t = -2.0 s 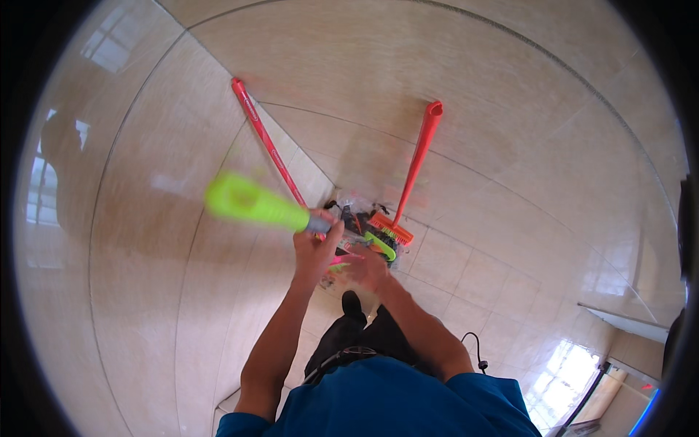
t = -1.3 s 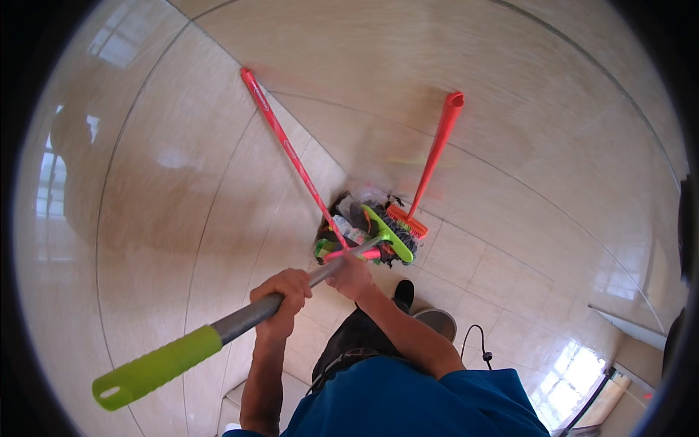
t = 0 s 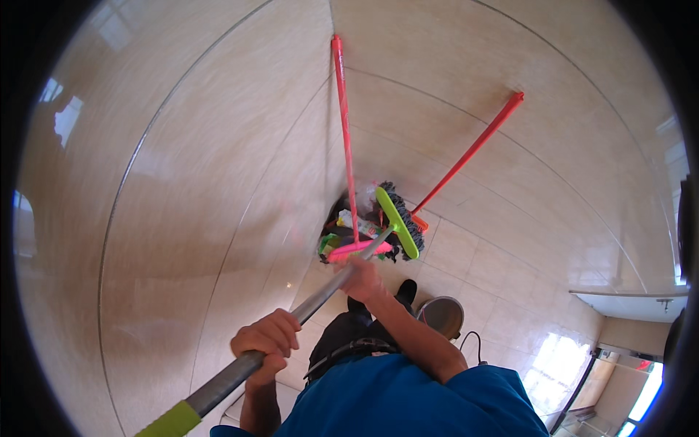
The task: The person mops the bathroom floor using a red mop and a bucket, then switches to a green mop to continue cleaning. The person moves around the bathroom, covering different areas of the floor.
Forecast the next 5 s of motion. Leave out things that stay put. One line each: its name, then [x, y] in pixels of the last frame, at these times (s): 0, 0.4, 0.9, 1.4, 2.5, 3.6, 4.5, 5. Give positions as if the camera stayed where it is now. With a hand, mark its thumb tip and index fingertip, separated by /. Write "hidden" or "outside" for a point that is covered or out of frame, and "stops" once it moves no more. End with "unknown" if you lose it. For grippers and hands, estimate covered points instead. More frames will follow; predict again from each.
green flat mop with metal pole: [330, 288] [340, 293] [344, 296] [350, 292] [430, 276] [424, 276] [459, 314] [467, 311]
left hand: [284, 363]/[279, 353] [314, 362]/[302, 355] [307, 374]/[299, 364] [276, 318]/[282, 321] [402, 304]/[408, 275] [317, 282]/[317, 274] [436, 317]/[441, 310] [442, 314]/[441, 304]
right hand: [353, 257]/[351, 260] [356, 260]/[356, 264] [360, 260]/[361, 263] [376, 269]/[374, 269] [426, 266]/[424, 269] [424, 266]/[423, 271] [461, 307]/[458, 309] [464, 303]/[461, 305]

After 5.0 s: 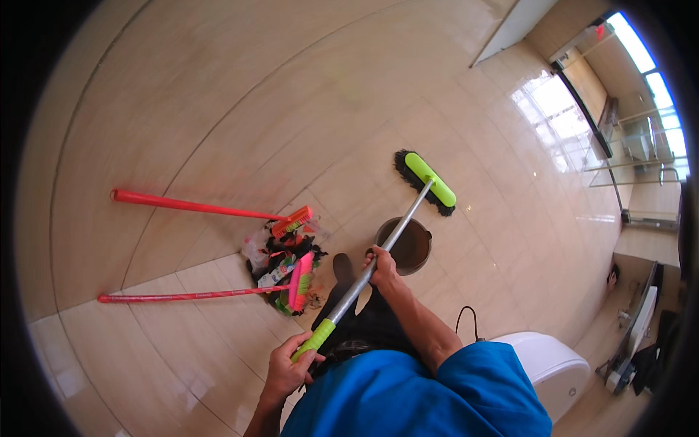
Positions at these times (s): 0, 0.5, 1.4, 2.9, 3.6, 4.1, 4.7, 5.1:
green flat mop with metal pole: [367, 272] [372, 245] [373, 240] [429, 209] [389, 245] [369, 268] stops
left hand: [313, 352]/[312, 336] [301, 330]/[302, 315] [308, 319]/[310, 303] [364, 314]/[356, 294] [219, 321]/[220, 320] [162, 314]/[163, 312] [162, 310]/[165, 305] [159, 307]/[160, 301]
right hand: [374, 244]/[374, 250] [358, 247]/[359, 253] [358, 242]/[358, 248] [408, 215]/[408, 219] [394, 230]/[393, 236] [350, 259]/[347, 264] stops

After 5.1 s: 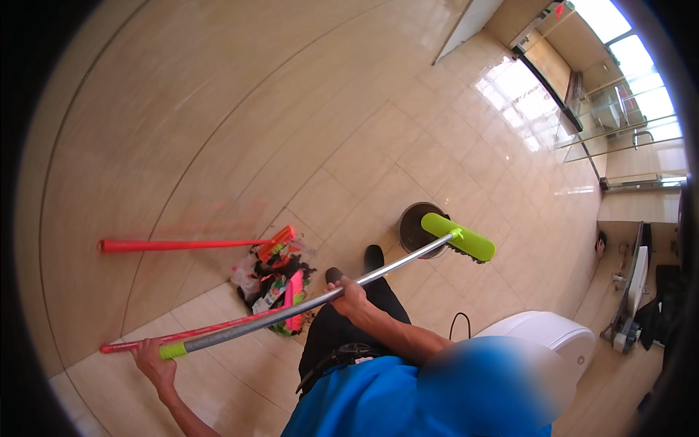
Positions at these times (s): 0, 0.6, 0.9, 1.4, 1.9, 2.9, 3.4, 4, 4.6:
green flat mop with metal pole: [364, 280] [360, 280] [363, 281] [325, 287] [327, 287] [343, 288] [355, 283] [355, 289] [345, 284]
left hand: [162, 352]/[162, 347] [149, 353]/[149, 349] [157, 353]/[157, 348] [148, 353]/[148, 349] [142, 352]/[139, 348] [204, 363]/[206, 364] [176, 369]/[176, 372] [189, 381]/[188, 379] [202, 398]/[201, 397]
right hand: [342, 277]/[339, 280] [337, 278]/[333, 278] [341, 278]/[337, 279] [338, 268]/[336, 270] [343, 262]/[342, 267] [355, 261]/[355, 269] [333, 277]/[336, 285] [334, 285]/[337, 293] [325, 284]/[327, 290]

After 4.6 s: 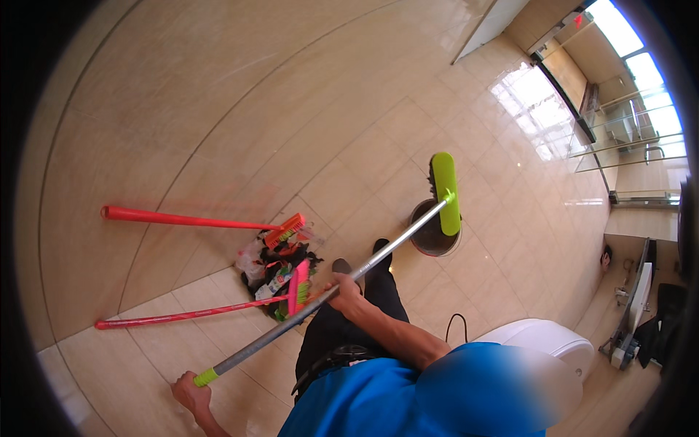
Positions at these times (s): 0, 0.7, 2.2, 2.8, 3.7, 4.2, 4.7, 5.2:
green flat mop with metal pole: [356, 274] [314, 265] [360, 231] [313, 271] [349, 255] [293, 320] [326, 281] [283, 331]
left hand: [198, 383]/[197, 381] [237, 391]/[232, 393] [326, 329]/[324, 316] [258, 373]/[256, 365] [314, 360]/[305, 349] [253, 412]/[250, 407] [303, 378]/[294, 370] [251, 425]/[248, 421]
right hand: [336, 273]/[337, 279] [299, 274]/[299, 275] [353, 235]/[352, 241] [297, 285]/[295, 290] [338, 262]/[339, 267] [284, 325]/[284, 327] [322, 284]/[324, 286] [276, 336]/[280, 335]

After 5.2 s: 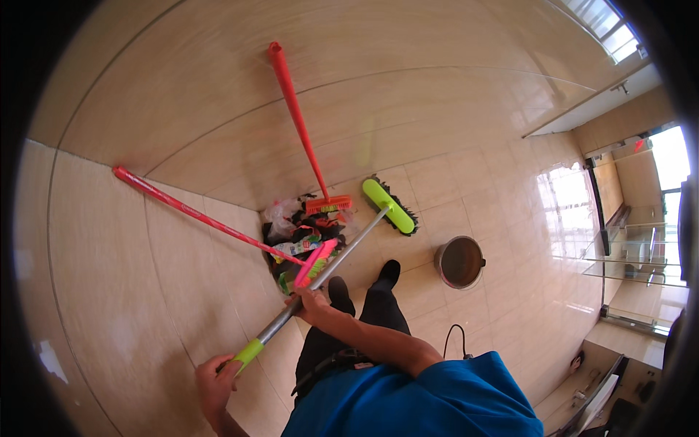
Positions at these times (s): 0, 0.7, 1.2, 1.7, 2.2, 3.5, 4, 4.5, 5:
green flat mop with metal pole: [320, 280] [349, 269] [370, 258] [421, 229] [442, 204] [514, 162] [492, 160] [472, 161] [534, 168]
left hand: [242, 362]/[238, 356] [274, 350]/[267, 338] [303, 326]/[296, 316] [373, 289]/[365, 275] [400, 248]/[389, 237] [507, 169]/[496, 167] [473, 160]/[465, 156] [450, 154]/[443, 150] [527, 170]/[522, 169]
right hand: [299, 286]/[300, 288] [327, 275]/[323, 279] [352, 261]/[347, 265] [400, 232]/[395, 238] [424, 206]/[416, 212] [497, 165]/[492, 169] [472, 160]/[467, 164] [451, 161]/[445, 164] [515, 170]/[511, 173]

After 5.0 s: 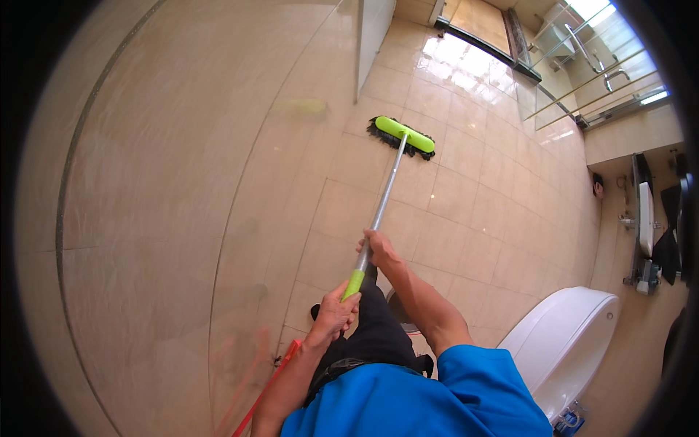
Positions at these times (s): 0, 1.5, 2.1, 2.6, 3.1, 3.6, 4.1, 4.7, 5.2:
green flat mop with metal pole: [377, 222] [387, 250] [345, 282] [325, 279] [374, 154] [363, 167] [348, 190] [423, 95] [378, 140]
left hand: [358, 298]/[357, 286] [356, 329]/[351, 312] [301, 355]/[299, 341] [287, 356]/[287, 344] [346, 217]/[341, 214] [328, 234]/[323, 224] [302, 260]/[300, 246] [411, 125]/[394, 124] [337, 191]/[330, 186]
right hand: [364, 231]/[365, 236] [372, 260]/[370, 264] [326, 289]/[326, 291] [308, 294]/[309, 296] [356, 175]/[357, 179] [344, 184]/[345, 192] [328, 210]/[330, 216] [401, 120]/[401, 126] [355, 163]/[355, 169]

